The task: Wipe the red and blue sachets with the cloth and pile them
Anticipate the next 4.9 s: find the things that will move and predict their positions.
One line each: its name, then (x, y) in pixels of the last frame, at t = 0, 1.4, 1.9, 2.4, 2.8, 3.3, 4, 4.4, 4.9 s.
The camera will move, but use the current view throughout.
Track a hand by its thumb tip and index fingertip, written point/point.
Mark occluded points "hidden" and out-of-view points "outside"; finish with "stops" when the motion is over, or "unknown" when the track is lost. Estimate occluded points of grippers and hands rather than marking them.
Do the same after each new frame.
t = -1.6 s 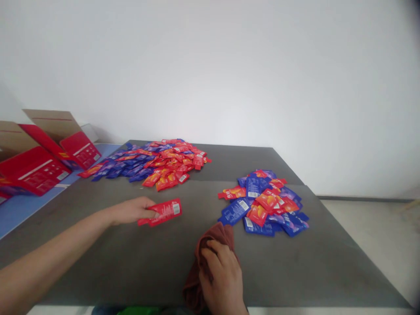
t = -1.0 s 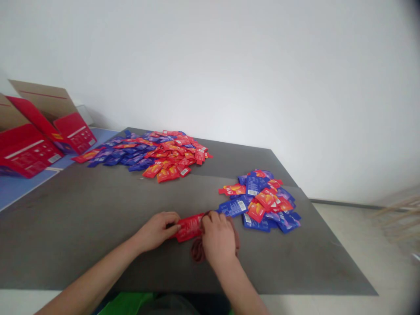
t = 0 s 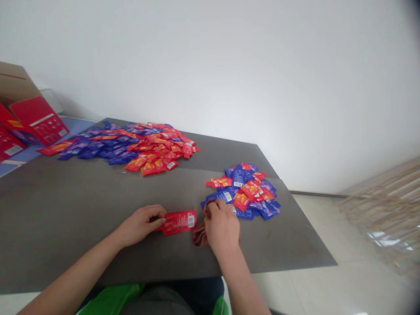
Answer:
brown cloth: (209, 229) (207, 234) (209, 238) (208, 238) (208, 239) (206, 242) (206, 240) (179, 231) (182, 222)
red sachet: (178, 222) (180, 221) (174, 223) (175, 223) (174, 223) (177, 220) (178, 202) (169, 211) (175, 207)
left hand: (166, 219)/(164, 225) (166, 219)/(163, 226) (152, 220)/(150, 222) (160, 236)/(164, 227) (156, 235)/(167, 222) (167, 225)/(171, 225) (175, 208)/(168, 211) (170, 220)/(166, 224) (172, 215)/(169, 221)
right hand: (204, 214)/(203, 213) (207, 216)/(206, 216) (197, 229)/(197, 230) (199, 229)/(198, 228) (199, 230)/(199, 229) (203, 231)/(203, 231) (206, 229)/(207, 229) (171, 219)/(172, 216) (176, 208)/(175, 206)

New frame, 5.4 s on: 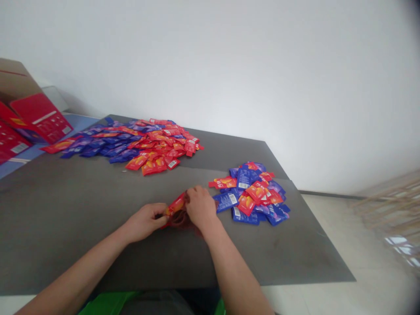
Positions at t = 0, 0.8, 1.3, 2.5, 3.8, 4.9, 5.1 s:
brown cloth: (188, 217) (178, 233) (194, 246) (198, 234) (198, 231) (189, 250) (188, 251)
red sachet: (176, 207) (177, 208) (176, 211) (220, 199) stops
red sachet: (136, 162) (136, 162) (136, 162) hidden hidden (156, 230) (159, 230)
left hand: (169, 219)/(168, 225) (169, 220)/(167, 225) (167, 215)/(161, 221) (143, 178)/(143, 179) (142, 169)/(135, 168) (148, 225)/(143, 229) (156, 225)/(148, 230)
right hand: (188, 201)/(187, 199) (179, 210)/(178, 208) (183, 251)/(183, 247) (180, 249)/(181, 248) (182, 247)/(182, 245) (186, 246)/(183, 244) (193, 242)/(189, 236)

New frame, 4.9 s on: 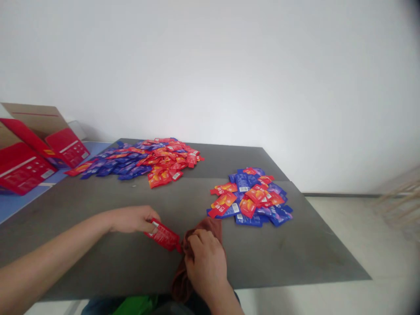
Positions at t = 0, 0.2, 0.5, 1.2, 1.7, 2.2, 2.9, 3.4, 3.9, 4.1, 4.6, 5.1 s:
brown cloth: (196, 254) (195, 254) (165, 250) (198, 237) (195, 237) (175, 249) (200, 256) (200, 255) (201, 255) (200, 255) (201, 256) (166, 226)
red sachet: (164, 235) (165, 236) (162, 223) (170, 233) (169, 233) (162, 237) (170, 234) (172, 234) (174, 235) (174, 236) (171, 219) (158, 218)
left hand: (157, 231)/(153, 236) (164, 231)/(157, 236) (165, 226)/(164, 231) (168, 231)/(164, 239) (168, 231)/(165, 239) (168, 232)/(164, 239) (164, 233)/(163, 237) unknown
right hand: (193, 251)/(189, 248) (199, 245)/(194, 240) (165, 244)/(163, 237) (194, 221)/(192, 221) (188, 228)/(188, 226) (178, 233)/(178, 231) (203, 246)/(201, 244) (203, 246)/(201, 243) (202, 245)/(201, 243) (203, 246)/(201, 244) (204, 245)/(202, 243) (165, 211)/(165, 208)

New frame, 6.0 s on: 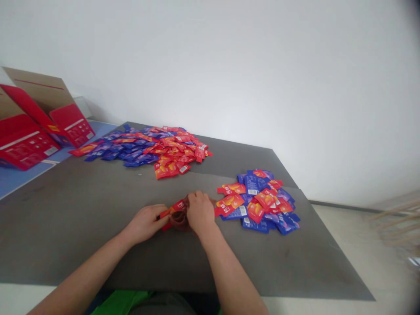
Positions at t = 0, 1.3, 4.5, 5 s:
brown cloth: (185, 215) (191, 250) (200, 234) (192, 258)
red sachet: (173, 213) hidden (232, 212) (232, 212)
right hand: (187, 204)/(185, 204) (191, 255)/(187, 248) (190, 247)/(187, 245) (200, 245)/(197, 238)

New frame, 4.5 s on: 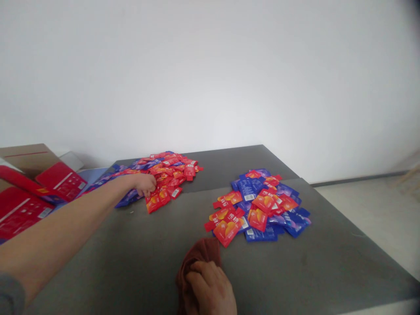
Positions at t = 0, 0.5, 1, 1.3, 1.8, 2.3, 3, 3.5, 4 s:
brown cloth: (199, 265) (192, 299) (185, 267) (160, 296) (192, 276) (199, 263) (192, 276) (188, 268) (198, 238)
red sachet: hidden (173, 257) (172, 247) (173, 244) (180, 240) (178, 246) (166, 255) (172, 253) (175, 255)
left hand: (162, 190)/(163, 188) (161, 263)/(167, 264) (164, 262)/(170, 261) (158, 272)/(165, 269) (162, 265)/(163, 271) (163, 261)/(163, 268) (169, 260)/(169, 263) (169, 258)/(168, 267) (169, 255)/(167, 268)
right hand: (190, 285)/(186, 284) (200, 280)/(195, 273) (184, 247)/(185, 245) (149, 280)/(150, 274) (185, 251)/(184, 251) (189, 244)/(186, 234) (184, 255)/(180, 245) (184, 244)/(182, 230) (198, 219)/(196, 219)

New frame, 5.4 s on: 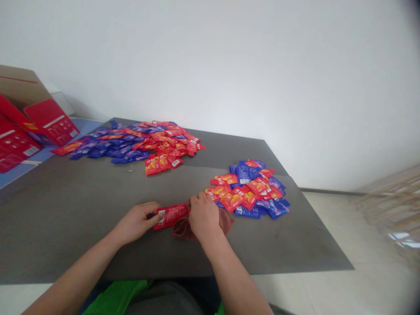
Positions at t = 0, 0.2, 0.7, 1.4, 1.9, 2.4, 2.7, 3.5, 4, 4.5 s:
brown cloth: (197, 224) (202, 239) (203, 237) (200, 247) (202, 234) (195, 225) (171, 226) (199, 225) (194, 226) (178, 228)
red sachet: (171, 215) (173, 217) (162, 214) (168, 218) (167, 217) (172, 214) (173, 214) (176, 214) (174, 214) (167, 215)
left hand: (166, 213)/(161, 222) (165, 213)/(158, 223) (157, 207)/(158, 211) (156, 206)/(154, 219) (156, 210)/(158, 216) (163, 212)/(162, 220) (164, 216)/(165, 220) (166, 214)/(162, 223) stops
right hand: (197, 205)/(194, 206) (194, 224)/(194, 219) (178, 229)/(181, 207) (186, 218)/(189, 223) (187, 212)/(185, 215) (190, 198)/(190, 198) (158, 222)/(158, 214) (197, 209)/(195, 208) (192, 209)/(191, 209) (173, 212)/(176, 210)

